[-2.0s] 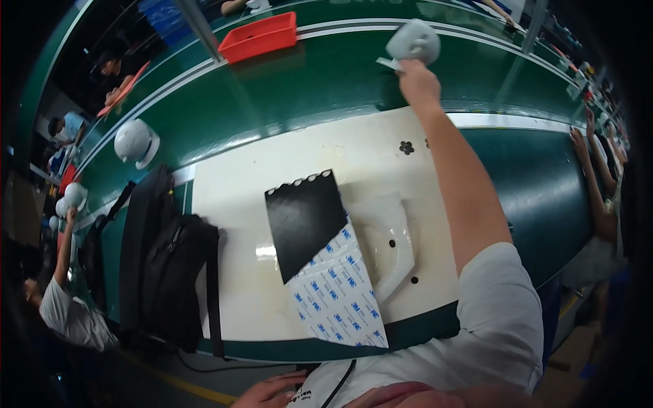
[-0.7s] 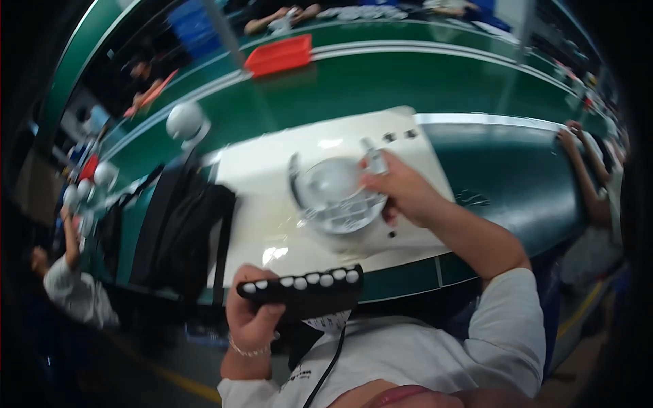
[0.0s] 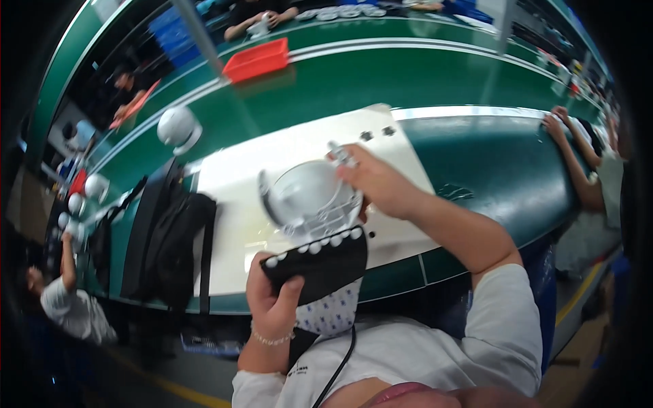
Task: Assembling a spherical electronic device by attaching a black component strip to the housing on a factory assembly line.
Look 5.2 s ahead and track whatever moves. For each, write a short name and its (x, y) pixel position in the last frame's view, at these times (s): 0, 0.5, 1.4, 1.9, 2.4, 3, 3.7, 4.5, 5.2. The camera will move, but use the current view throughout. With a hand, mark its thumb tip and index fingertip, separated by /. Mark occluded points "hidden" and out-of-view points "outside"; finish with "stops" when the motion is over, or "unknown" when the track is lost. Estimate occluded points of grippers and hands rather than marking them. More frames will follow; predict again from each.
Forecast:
black adhesive pad sheet with 3M backing: (320, 271) (316, 270) (299, 273) (319, 265) (318, 259) (320, 263) (318, 273) (344, 276) (351, 270)
left hand: (294, 276)/(283, 264) (300, 279)/(282, 253) (292, 266)/(275, 264) (310, 262)/(294, 264) (303, 259)/(293, 256) (311, 263)/(298, 262) (313, 267)/(305, 265) (323, 281)/(317, 265) (324, 275)/(322, 257)
right hand: (338, 169)/(329, 161) (337, 267)/(323, 228) (338, 248)/(323, 229) (351, 240)/(339, 223) (346, 230)/(339, 225) (333, 245)/(327, 227) (330, 260)/(321, 259) (326, 224)/(298, 174) (354, 238)/(299, 228)

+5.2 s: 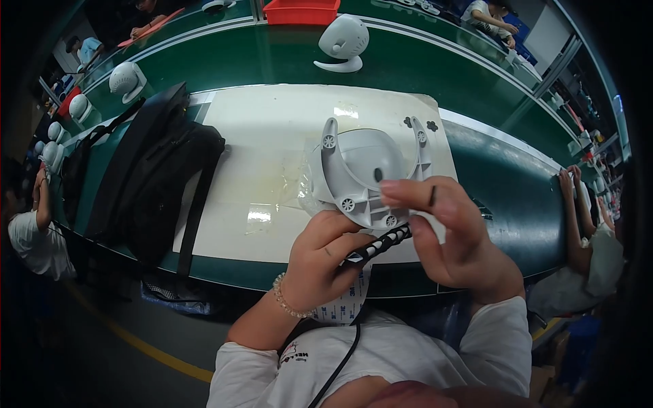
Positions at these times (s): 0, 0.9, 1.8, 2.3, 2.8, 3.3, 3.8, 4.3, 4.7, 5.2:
black adhesive pad sheet with 3M backing: (369, 252) (378, 254) (385, 252) (383, 252) (382, 251) (384, 248) (383, 245) (372, 244) (369, 254) (369, 255)
left hand: (356, 253)/(370, 234) (354, 263)/(377, 243) (355, 266)/(379, 242) (355, 265)/(380, 240) (353, 265)/(380, 240) (352, 260)/(377, 239) (351, 259)/(374, 236) (362, 253)/(360, 236) (364, 257)/(368, 240) (362, 260)/(365, 247)
right hand: (418, 225)/(394, 199) (410, 224)/(412, 160) (419, 223)/(409, 183) (420, 232)/(403, 200) (421, 241)/(398, 220) (429, 187)/(429, 179) (433, 205)/(421, 185) (422, 243)/(440, 204) (405, 265)/(408, 242) (396, 269)/(403, 260)

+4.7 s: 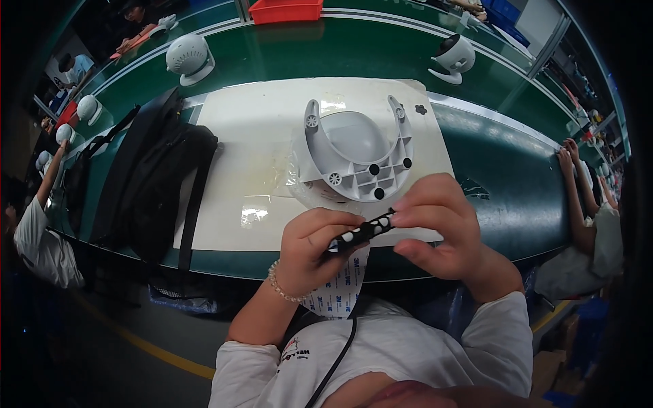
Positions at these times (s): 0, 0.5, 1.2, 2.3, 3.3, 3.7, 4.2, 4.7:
white spherical fan with U-shaped base: (353, 149) (353, 149) (353, 149) (339, 150) (347, 156) (337, 157) (357, 153) (359, 154)
left hand: (355, 243)/(356, 225) (354, 247)/(354, 232) (369, 248)/(346, 239) (361, 234)/(340, 230) stops
right hand: (393, 247)/(393, 222) (385, 252)/(389, 241) (379, 248)/(389, 241) (360, 179)/(344, 94) (339, 120)/(341, 38) (335, 124)/(331, 48) (394, 115)/(395, 80) (410, 119)/(409, 116)

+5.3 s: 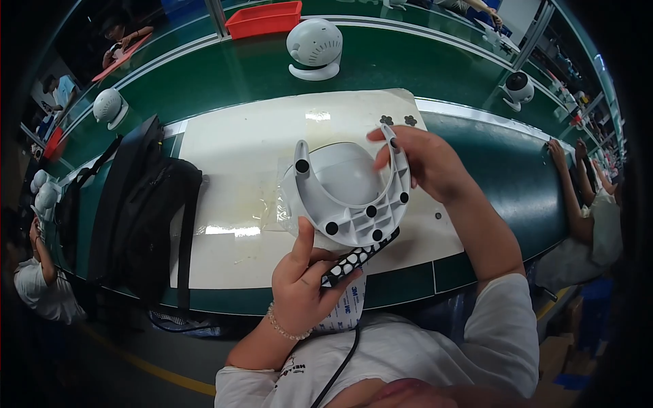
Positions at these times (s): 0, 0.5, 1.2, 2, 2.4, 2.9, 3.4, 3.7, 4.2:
black adhesive pad sheet with 3M backing: (355, 261) (359, 268) (363, 278) (343, 272) (333, 275) (318, 293) (304, 304) (300, 308) (321, 284)
white spherical fan with U-shaped base: (347, 186) (401, 62) (446, 65) (446, 65) (446, 65) (446, 65) (469, 74) (472, 75) (485, 78)
white spherical fan with U-shaped base: (314, 47) (314, 47) (314, 47) (345, 134) (312, 189) (299, 217) (274, 232) (262, 243) (295, 214)
left hand: (350, 269)/(332, 263) (354, 284)/(339, 271) (338, 294)/(341, 278) (335, 284)/(322, 271) (331, 284)/(314, 273) (306, 292)/(282, 274) (275, 303)/(234, 277) (262, 307)/(218, 285) (310, 292)/(285, 271)
right hand: (400, 134)/(376, 136) (421, 64)/(417, 57) (353, 86)/(353, 80) (398, 96)/(382, 99) (382, 128)/(365, 141) (455, 95)/(457, 96) (474, 103)/(476, 101) (477, 102)/(480, 99) (479, 104)/(480, 97)

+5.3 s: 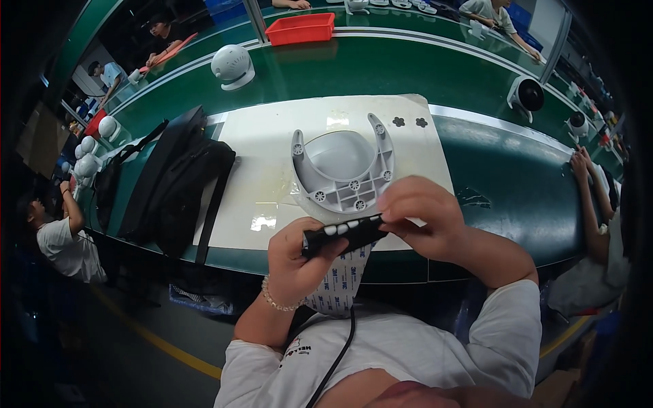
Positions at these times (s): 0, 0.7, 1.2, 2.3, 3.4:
black adhesive pad sheet with 3M backing: (343, 243) (350, 237) (353, 236) (368, 231) (350, 252)
left hand: (339, 242)/(333, 238) (342, 241)/(335, 237) (350, 241)/(349, 227) (347, 241)/(359, 222) (330, 255)/(337, 239)
right hand: (386, 229)/(388, 218) (384, 231)/(406, 220) (378, 190)/(384, 140) (382, 204)/(384, 149) (427, 149)/(427, 119)

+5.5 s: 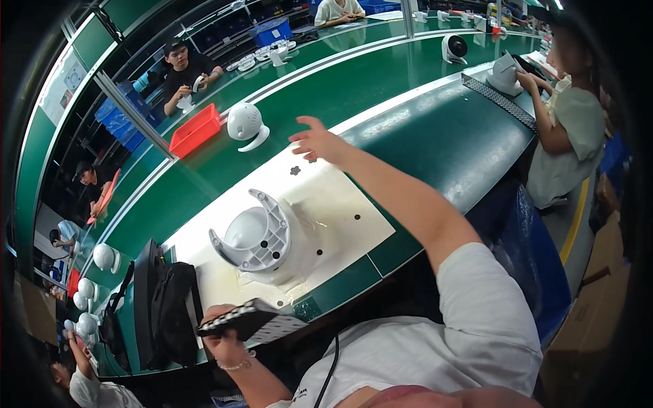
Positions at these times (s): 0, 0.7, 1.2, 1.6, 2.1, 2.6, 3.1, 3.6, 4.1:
black adhesive pad sheet with 3M backing: (251, 322) (294, 289) (303, 275) (302, 279) (304, 276) (289, 282) (295, 289) (299, 284) (304, 277)
left hand: (231, 325)/(221, 308) (290, 297)/(279, 290) (295, 290)/(286, 274) (294, 280)/(286, 276) (295, 281)/(284, 277) (304, 291)/(285, 285) (310, 287)/(290, 279) (296, 289)/(290, 283) (298, 291)/(289, 283)
right hand: (297, 150)/(299, 124) (308, 154)/(308, 155) (296, 221)/(296, 220) (298, 224)/(293, 217) (307, 241)/(294, 226) (307, 277)/(293, 261) (304, 282)/(294, 268) (309, 278)/(302, 270) (308, 287)/(302, 286)

